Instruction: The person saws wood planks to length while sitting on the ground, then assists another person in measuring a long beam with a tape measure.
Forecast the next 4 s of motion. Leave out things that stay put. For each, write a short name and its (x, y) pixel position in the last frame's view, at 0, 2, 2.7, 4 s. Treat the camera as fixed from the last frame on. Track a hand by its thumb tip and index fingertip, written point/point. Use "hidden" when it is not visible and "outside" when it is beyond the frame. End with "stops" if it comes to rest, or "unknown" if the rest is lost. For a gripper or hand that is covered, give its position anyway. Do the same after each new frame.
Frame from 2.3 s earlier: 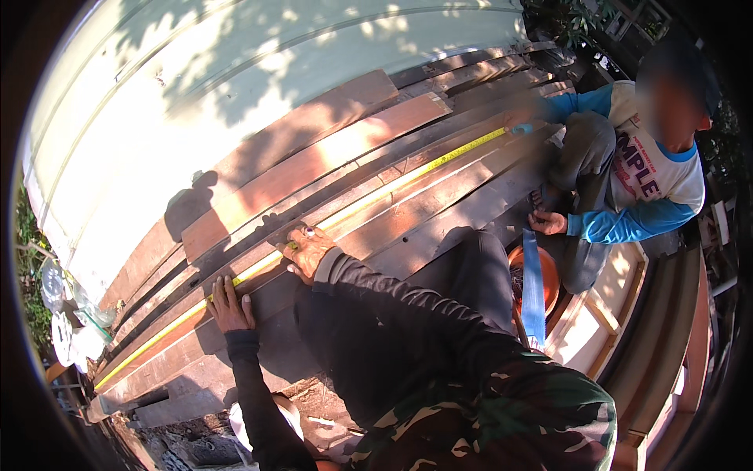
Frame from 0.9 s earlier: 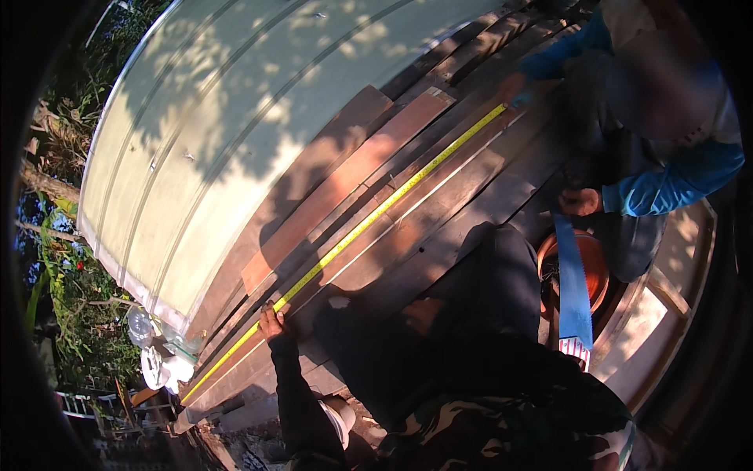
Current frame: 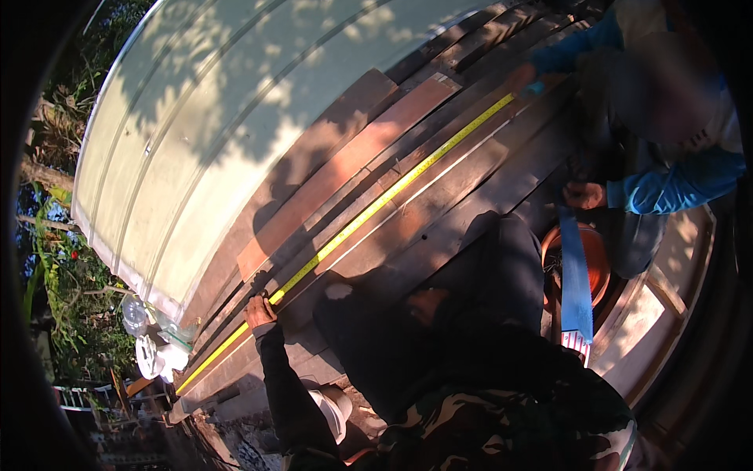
yellow tape measure with blue case: (337, 240) (337, 235) (355, 239) (369, 269)
left hand: (267, 298)/(262, 297) (269, 303)/(265, 292) (266, 306)/(264, 293) (241, 370)/(240, 364)
right hand: (414, 314)/(410, 304) (417, 314)/(414, 304) (416, 314)/(412, 302) (411, 305)/(404, 285)

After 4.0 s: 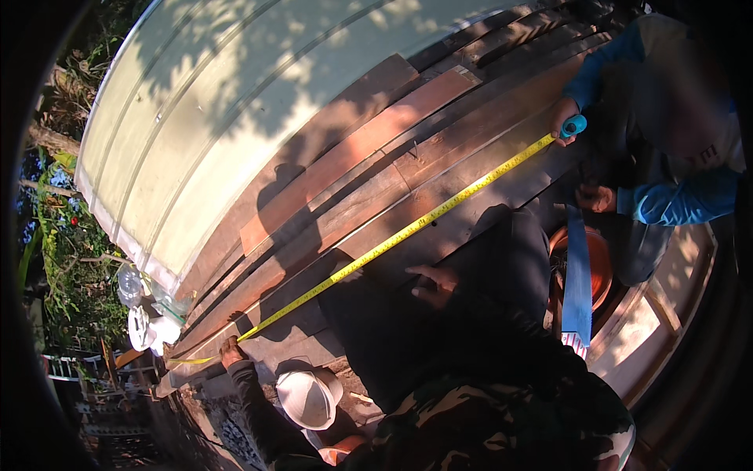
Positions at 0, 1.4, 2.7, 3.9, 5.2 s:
yellow tape measure with blue case: (374, 253) (481, 202) hidden hidden hidden
long reddish-brown wood plank: (351, 214) (351, 214) (331, 233) (294, 265) (360, 217)
left hand: (235, 344)/(235, 338) (393, 265)/(392, 236) (399, 196)/(373, 167) (306, 284)/(281, 266) (256, 309)/(235, 293)
right hand: (417, 290)/(411, 269) (496, 256)/(502, 237) (470, 223)/(470, 200) (438, 199)/(427, 156) (445, 208)/(469, 173)

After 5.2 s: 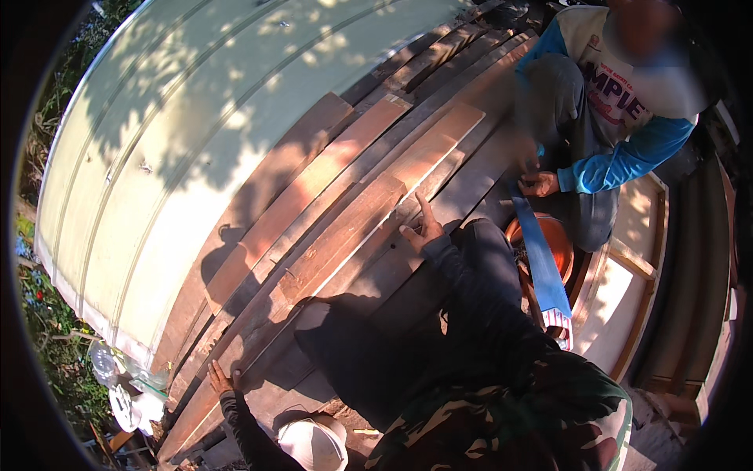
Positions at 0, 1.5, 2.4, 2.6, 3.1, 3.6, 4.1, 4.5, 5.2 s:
long reddish-brown wood plank: (320, 257) (321, 254) (292, 302) (284, 307) (272, 326) (269, 327) (288, 288) (323, 257) (335, 236)
hand saw with white handle: (546, 277) (546, 277) (546, 277) (546, 277) (546, 277) (546, 277) (546, 277) (546, 277) (547, 255)
left hand: (236, 371)/(211, 358) (239, 370)/(215, 365) (245, 364)/(226, 365) (247, 359)/(227, 363) (252, 356)/(229, 360) (250, 357)/(231, 361) (241, 333)/(232, 326) (367, 237)/(335, 204) (364, 239)/(333, 216)
right hand: (400, 230)/(415, 193) (398, 218)/(402, 188) (416, 192)/(408, 181) (409, 179)/(400, 165) (353, 339)/(335, 305) (390, 307)/(374, 291) (469, 275)/(464, 252) (441, 244)/(437, 219) (534, 311)/(540, 304)

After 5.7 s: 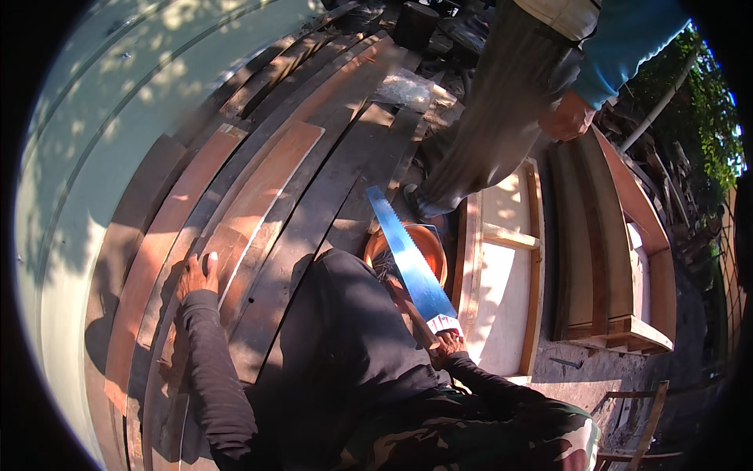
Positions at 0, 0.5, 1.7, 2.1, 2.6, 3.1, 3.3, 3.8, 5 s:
long reddish-brown wood plank: (206, 283) (204, 270) (186, 331) (182, 327) (205, 328) (205, 326) (201, 333) (189, 344) (187, 349)
hand saw with white handle: (414, 271) (428, 281) (276, 260) (270, 268) (284, 259) (288, 270) (283, 269) (270, 257) (319, 284)
left hand: (209, 256)/(189, 258) (197, 261)/(186, 267) (196, 241)/(193, 262) (196, 236)/(197, 255) (212, 225)/(213, 244) (217, 225)/(217, 244) (215, 228)/(217, 247) (194, 244)/(197, 265) (196, 250)/(193, 266)
right hand: (429, 356)/(430, 338) (456, 333)/(460, 310) (343, 296)/(330, 266) (331, 314)/(317, 276) (324, 325)/(318, 290) (317, 337)/(317, 301) (319, 333)/(311, 295) (327, 289)/(312, 259) (391, 309)/(369, 283)

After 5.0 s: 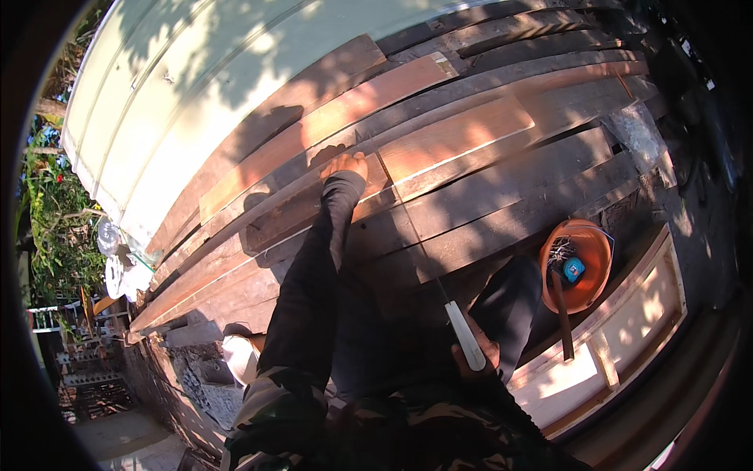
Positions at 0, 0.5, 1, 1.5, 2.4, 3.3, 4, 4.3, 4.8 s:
hand saw with white handle: (431, 265) (415, 235) (407, 221) (390, 206) (393, 180) (433, 261) (405, 173) (436, 261) (431, 262)
left hand: (356, 151)/(347, 160) (360, 151)/(354, 162) (363, 150)/(357, 161) (369, 152)/(358, 158) (362, 144)/(352, 153) (364, 148)/(358, 160) (382, 153)/(377, 156) (373, 151)/(372, 161) (358, 156)/(359, 162)
right hand: (454, 340)/(461, 307) (439, 307)/(445, 273) (432, 296)/(440, 265) (427, 284)/(434, 249) (424, 260)/(427, 226) (455, 354)/(468, 319) (429, 241)/(435, 210) (454, 342)/(466, 311) (458, 354)/(467, 323)

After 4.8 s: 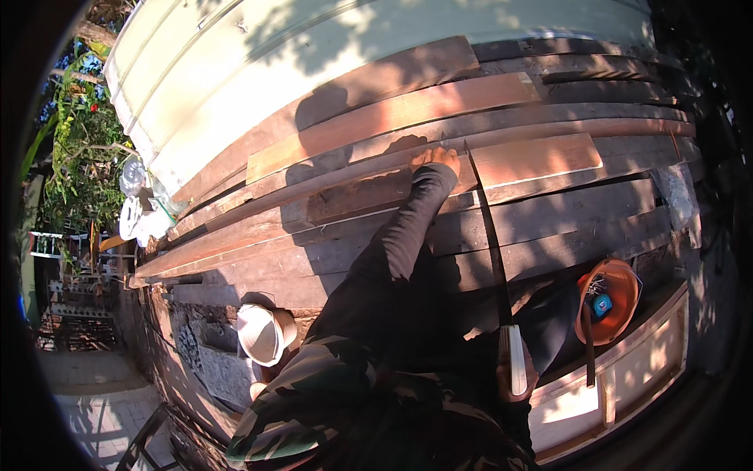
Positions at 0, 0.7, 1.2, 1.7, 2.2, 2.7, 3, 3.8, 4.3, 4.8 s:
hand saw with white handle: (499, 271) (492, 203) (494, 204) (497, 219) (492, 227) (496, 237) (498, 251) (492, 205) (495, 222) (493, 232)
right hand: (503, 364)/(519, 336) (502, 280)/(514, 247) (500, 284)/(511, 251) (501, 296)/(514, 265) (499, 307)/(511, 274) (501, 317)/(517, 286) (503, 331)/(516, 301) (498, 278)/(511, 247) (496, 303)/(508, 272) (494, 310)/(510, 281)

